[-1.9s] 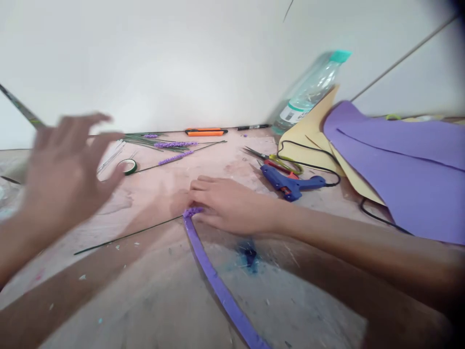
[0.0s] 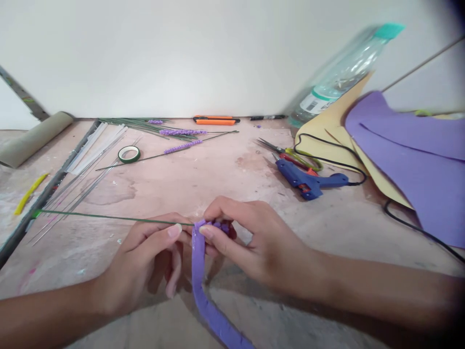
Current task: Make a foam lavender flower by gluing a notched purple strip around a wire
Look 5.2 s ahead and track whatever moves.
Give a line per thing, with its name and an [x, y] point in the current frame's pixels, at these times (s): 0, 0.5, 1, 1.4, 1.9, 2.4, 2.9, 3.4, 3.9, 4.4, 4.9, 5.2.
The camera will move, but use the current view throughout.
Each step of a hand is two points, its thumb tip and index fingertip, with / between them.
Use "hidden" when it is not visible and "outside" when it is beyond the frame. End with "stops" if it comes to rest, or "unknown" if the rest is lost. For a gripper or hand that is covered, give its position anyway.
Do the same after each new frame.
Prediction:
green wire with purple foam strip: [199, 229] [199, 236] [200, 233] [203, 232] [202, 237] [203, 243] [205, 246] [203, 242] [201, 237] [201, 241] [202, 241] [201, 234]
left hand: [188, 223]/[204, 249] [188, 221]/[199, 258] [197, 242]/[208, 249] [208, 270]/[218, 268] [198, 264]/[208, 267] [207, 275]/[212, 281] [210, 278]/[205, 284] [191, 238]/[199, 269] [208, 254]/[210, 270] [193, 232]/[197, 270] [192, 235]/[203, 263] [197, 244]/[206, 263]
right hand: [201, 228]/[205, 235] [203, 235]/[208, 242] [202, 226]/[204, 244] [203, 231]/[209, 234] [203, 237]/[209, 238] [204, 243]/[203, 246] [208, 245]/[203, 248] [208, 236]/[197, 237] [207, 233]/[207, 240] [211, 239]/[206, 254] [200, 231]/[210, 256] [202, 230]/[202, 242]

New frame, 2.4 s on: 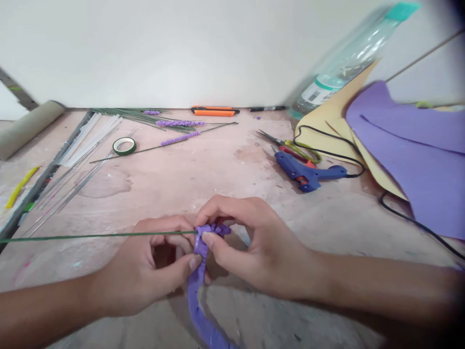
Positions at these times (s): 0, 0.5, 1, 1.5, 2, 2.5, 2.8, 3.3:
left hand: [205, 266]/[209, 272] [207, 269]/[202, 275] [188, 230]/[196, 260] [205, 246]/[208, 262] [190, 224]/[195, 261] [190, 227]/[200, 254] [194, 236]/[204, 255] [199, 244]/[197, 255]
right hand: [202, 234]/[200, 238] [206, 236]/[201, 239] [205, 228]/[195, 229] [205, 225]/[205, 231] [209, 231]/[204, 246] [197, 223]/[208, 247] [199, 222]/[199, 233] [200, 232]/[203, 239]

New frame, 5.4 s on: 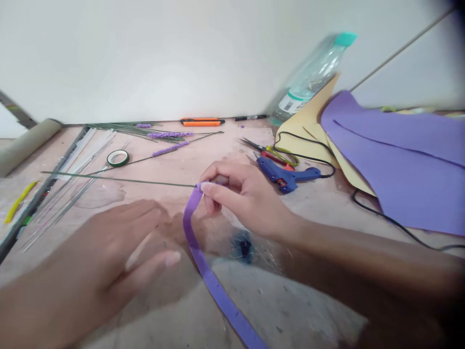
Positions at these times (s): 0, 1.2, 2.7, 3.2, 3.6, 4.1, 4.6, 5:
green wire with purple foam strip: [198, 191] [184, 239] [176, 234] [177, 236] [176, 240] [190, 210] [185, 207] [192, 211]
left hand: [159, 260]/[166, 228] [179, 225]/[196, 289] [183, 231]/[191, 265] [178, 233]/[190, 264] [178, 234]/[180, 275] [172, 259]/[177, 265] [164, 229]/[178, 219] [179, 245]/[195, 231]
right hand: [199, 186]/[205, 195] [189, 243]/[184, 253] [187, 236]/[182, 245] [187, 240]/[183, 246] [187, 247]/[185, 249] [195, 204]/[193, 210] [296, 178]/[279, 170] [278, 185]/[269, 175]

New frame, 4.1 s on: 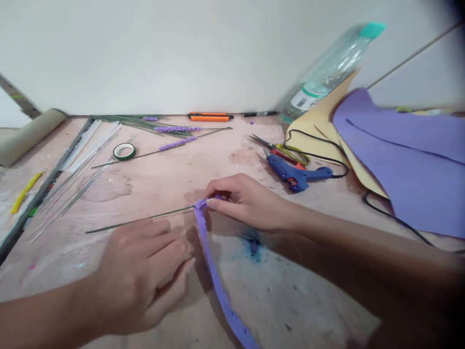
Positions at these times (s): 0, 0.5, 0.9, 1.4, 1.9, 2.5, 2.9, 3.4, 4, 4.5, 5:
blue hot glue gun: [294, 174] [294, 174] [286, 180] [285, 196] [273, 158] [248, 219] [255, 214] [265, 152] [251, 223] [245, 221] [244, 222]
scissors with red and yellow handles: [279, 150] [279, 150] [279, 150] [266, 190] [275, 136] [275, 148] stops
left hand: [184, 256]/[188, 262] [173, 225]/[187, 216] [188, 242]/[204, 228] [189, 241]/[203, 225] [187, 240]/[202, 229] [186, 236]/[206, 222] [187, 237]/[204, 224] stops
right hand: [205, 201]/[202, 207] [308, 177]/[291, 169] [289, 184]/[280, 174] [280, 200]/[273, 192] [271, 165]/[277, 159] [245, 224]/[248, 217] [247, 214]/[256, 212] [259, 154]/[290, 152] [248, 225]/[252, 219] [243, 226]/[248, 219] [242, 225]/[251, 221]

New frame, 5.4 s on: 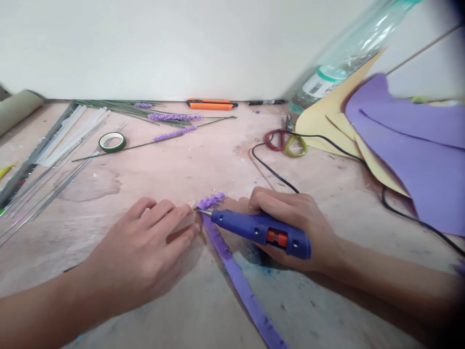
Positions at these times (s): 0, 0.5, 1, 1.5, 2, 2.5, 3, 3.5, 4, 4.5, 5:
blue hot glue gun: [260, 230] [262, 231] [265, 234] [271, 237] [260, 233] [309, 179] [294, 173] stops
green wire with purple foam strip: [203, 207] [204, 208] [203, 209] [203, 209] [203, 209] [202, 213] [202, 209] [193, 193] [200, 219] stops
left hand: [183, 239]/[195, 230] [185, 240]/[196, 229] [184, 238]/[196, 229] [184, 238]/[196, 229] [181, 236]/[196, 230] [179, 251]/[201, 234] [181, 248]/[191, 231] [193, 240]/[162, 259] [201, 246]/[206, 245] [203, 237]/[209, 241] [193, 227]/[205, 228]
right hand: [250, 230]/[261, 225] [251, 230]/[262, 226] [254, 232]/[268, 228] [255, 237]/[271, 230] [265, 229]/[277, 226] [315, 182]/[305, 180] [226, 205]/[208, 198] [210, 199]/[187, 186] [208, 229]/[195, 230] [204, 218]/[205, 245] [206, 224]/[210, 237]

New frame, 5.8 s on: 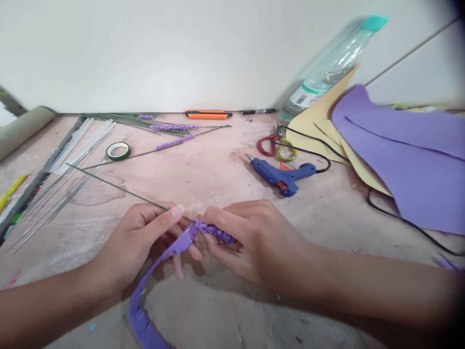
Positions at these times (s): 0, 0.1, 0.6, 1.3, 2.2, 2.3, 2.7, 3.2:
green wire with purple foam strip: [195, 228] [195, 229] [197, 218] [199, 216] [195, 223] stops
left hand: [188, 206]/[198, 247] [189, 209]/[197, 248] [192, 208]/[200, 239] [194, 216]/[201, 229] [193, 213]/[193, 242] [191, 210]/[195, 243] [197, 214]/[197, 242] [196, 234]/[195, 253]
right hand: [205, 230]/[212, 238] [204, 234]/[210, 239] [202, 220]/[209, 245] [208, 221]/[213, 231] [198, 227]/[201, 250] [200, 228]/[198, 249] [201, 232]/[201, 240] [207, 229]/[210, 238]

